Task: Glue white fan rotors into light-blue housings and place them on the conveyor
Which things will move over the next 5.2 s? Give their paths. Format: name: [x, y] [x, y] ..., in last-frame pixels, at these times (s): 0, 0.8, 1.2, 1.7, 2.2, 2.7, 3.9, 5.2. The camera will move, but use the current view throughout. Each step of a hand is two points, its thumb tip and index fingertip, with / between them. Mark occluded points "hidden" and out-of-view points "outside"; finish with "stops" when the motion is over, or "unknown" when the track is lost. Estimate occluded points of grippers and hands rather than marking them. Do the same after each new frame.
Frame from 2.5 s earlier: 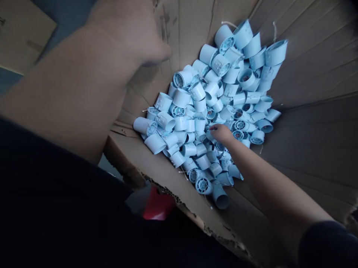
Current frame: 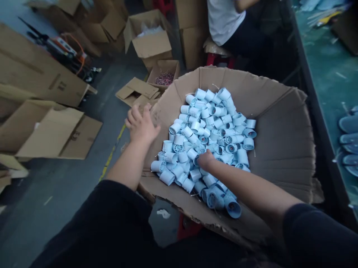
bunch of light-blue housings: hidden [228, 163] [224, 165] [224, 163] [224, 163] [225, 162] [229, 161] outside
bunch of light-blue housings: hidden hidden hidden hidden hidden hidden [186, 147] [323, 86]
left hand: [162, 126]/[153, 107] [186, 169]/[186, 162] [183, 165]/[182, 159] [184, 144]/[182, 140] [179, 157]/[178, 151] [177, 148]/[178, 140] [193, 158]/[191, 154] outside

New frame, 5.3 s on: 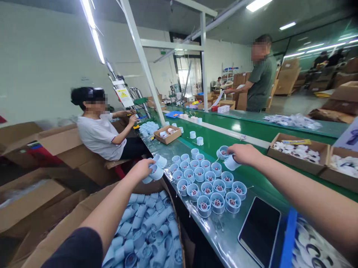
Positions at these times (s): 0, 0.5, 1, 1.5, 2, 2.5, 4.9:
bunch of light-blue housings: [228, 158] [210, 180] [211, 181] [210, 173] stops
bunch of light-blue housings: [155, 169] [202, 160] [202, 159] [199, 157] stops
left hand: [156, 167]/[154, 164] [199, 162]/[199, 158] [200, 167]/[203, 159] [136, 185]/[138, 170] outside [110, 256]/[108, 250] outside
right hand: [232, 157]/[230, 154] [215, 176]/[208, 175] [216, 176]/[205, 170] [208, 179]/[198, 173] outside outside outside

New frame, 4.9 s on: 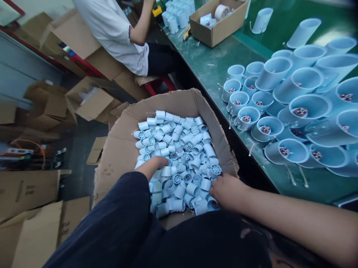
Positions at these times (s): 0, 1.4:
bunch of light-blue housings: [164, 168] [341, 226]
left hand: [172, 166]/[172, 163] [310, 201]/[321, 207]
right hand: [218, 199]/[216, 197] outside

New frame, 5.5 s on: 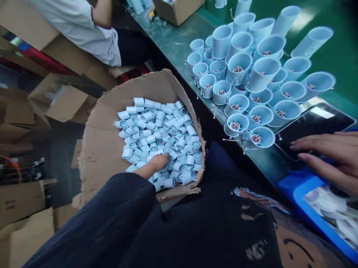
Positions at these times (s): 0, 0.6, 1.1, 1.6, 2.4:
bunch of light-blue housings: [164, 159] [174, 171] [162, 154] [192, 52] [188, 29]
left hand: [168, 164]/[168, 160] [177, 173]/[177, 169] [160, 153]/[163, 152] [176, 54]/[187, 57] [191, 18]/[185, 13]

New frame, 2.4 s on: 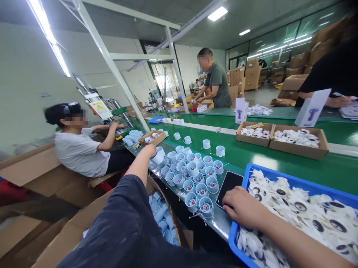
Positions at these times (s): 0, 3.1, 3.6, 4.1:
light-blue fan housing: [220, 151] [220, 151] [231, 147] outside
left hand: [159, 153]/[157, 151] [237, 170]/[235, 159] [259, 151]/[248, 145] outside

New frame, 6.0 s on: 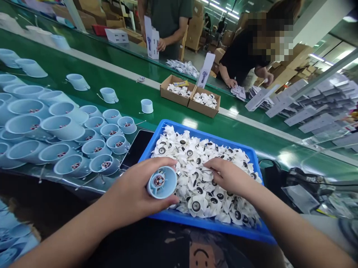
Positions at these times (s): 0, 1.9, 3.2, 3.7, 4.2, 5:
light-blue fan housing: [162, 182] [202, 124] stops
light-blue fan housing: [147, 106] hidden [224, 214] [228, 218] [155, 169] [171, 183]
white glue dispenser with green cap: [333, 229] outside hidden hidden [341, 195] [341, 195]
right hand: [215, 172]/[203, 168] [350, 243]/[341, 219] unknown

